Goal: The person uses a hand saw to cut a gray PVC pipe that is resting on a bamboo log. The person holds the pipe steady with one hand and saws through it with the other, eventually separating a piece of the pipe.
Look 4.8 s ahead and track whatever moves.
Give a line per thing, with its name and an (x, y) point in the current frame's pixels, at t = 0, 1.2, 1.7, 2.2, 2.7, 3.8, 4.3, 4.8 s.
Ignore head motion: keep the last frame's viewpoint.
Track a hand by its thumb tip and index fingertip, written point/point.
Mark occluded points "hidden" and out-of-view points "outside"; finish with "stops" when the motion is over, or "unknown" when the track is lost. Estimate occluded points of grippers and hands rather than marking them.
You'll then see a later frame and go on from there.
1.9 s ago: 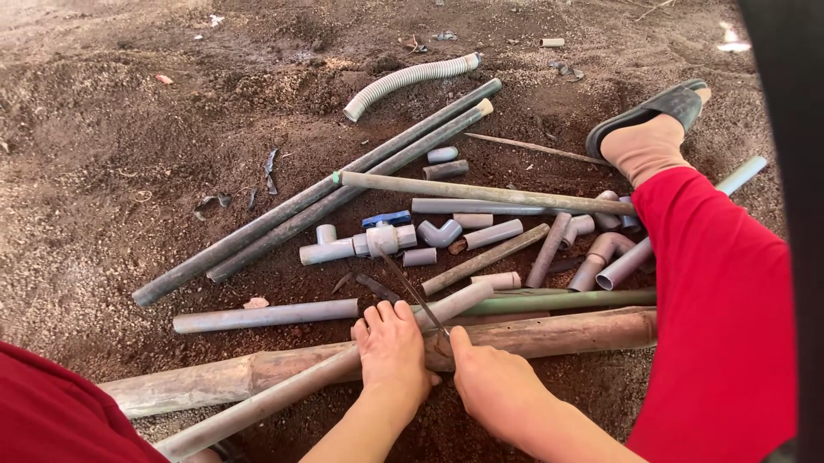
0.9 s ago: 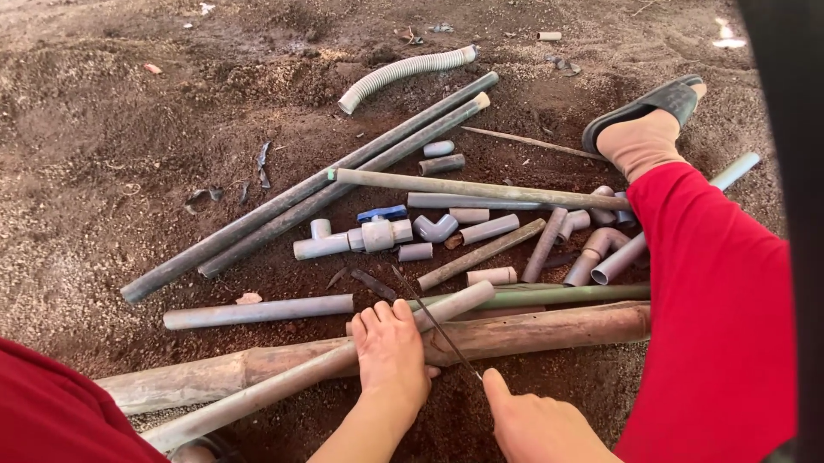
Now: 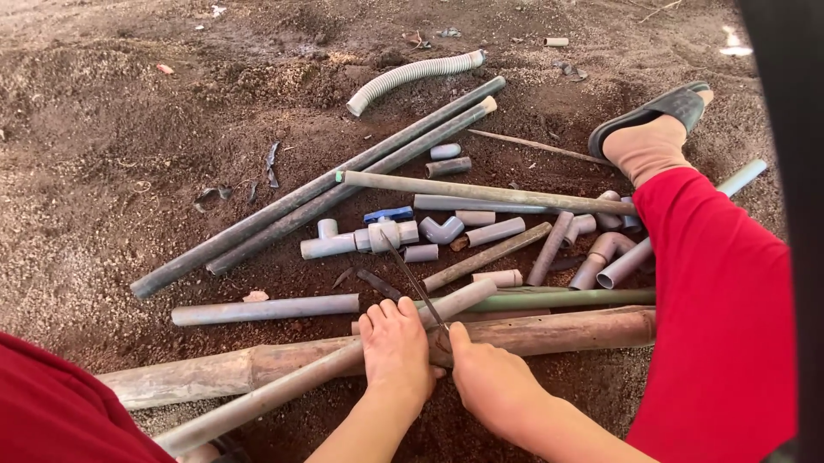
thin dark hand saw blade: (415, 282) (428, 302) (414, 280) (414, 280) (423, 293) (423, 288) (421, 290) (429, 304)
right hand: (464, 368)/(467, 350) (481, 387)/(483, 367) (466, 361)/(470, 345) (466, 363)/(468, 347) (475, 376)/(476, 361) (473, 376)/(477, 361) (479, 373)/(479, 362) (486, 383)/(493, 374)

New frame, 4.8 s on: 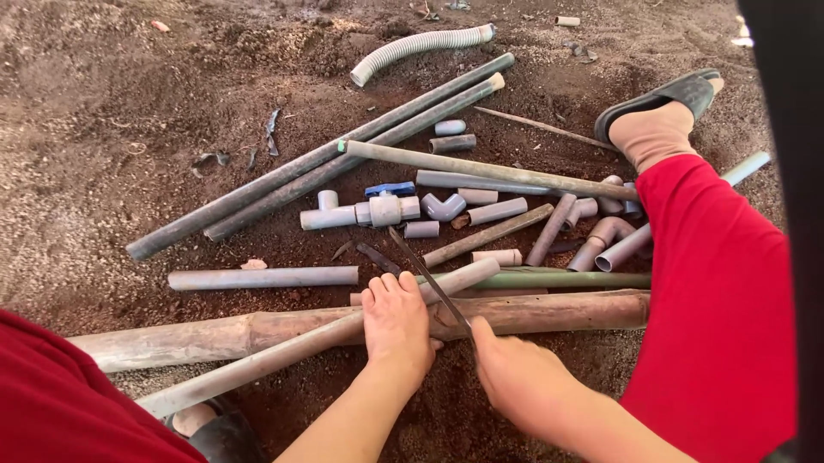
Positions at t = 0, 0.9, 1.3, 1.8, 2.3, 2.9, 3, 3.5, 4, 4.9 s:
thin dark hand saw blade: (430, 279) (431, 282) (423, 267) (414, 253) (417, 259) (417, 255) (425, 272) (416, 258) (413, 257) (436, 295)
right hand: (484, 358)/(491, 350) (487, 368)/(489, 350) (471, 344)/(472, 332) (468, 339)/(468, 327) (465, 343)/(470, 330) (462, 341)/(467, 331) (474, 356)/(477, 343) (467, 348)/(467, 329) (464, 341)/(466, 325) (500, 391)/(494, 355)

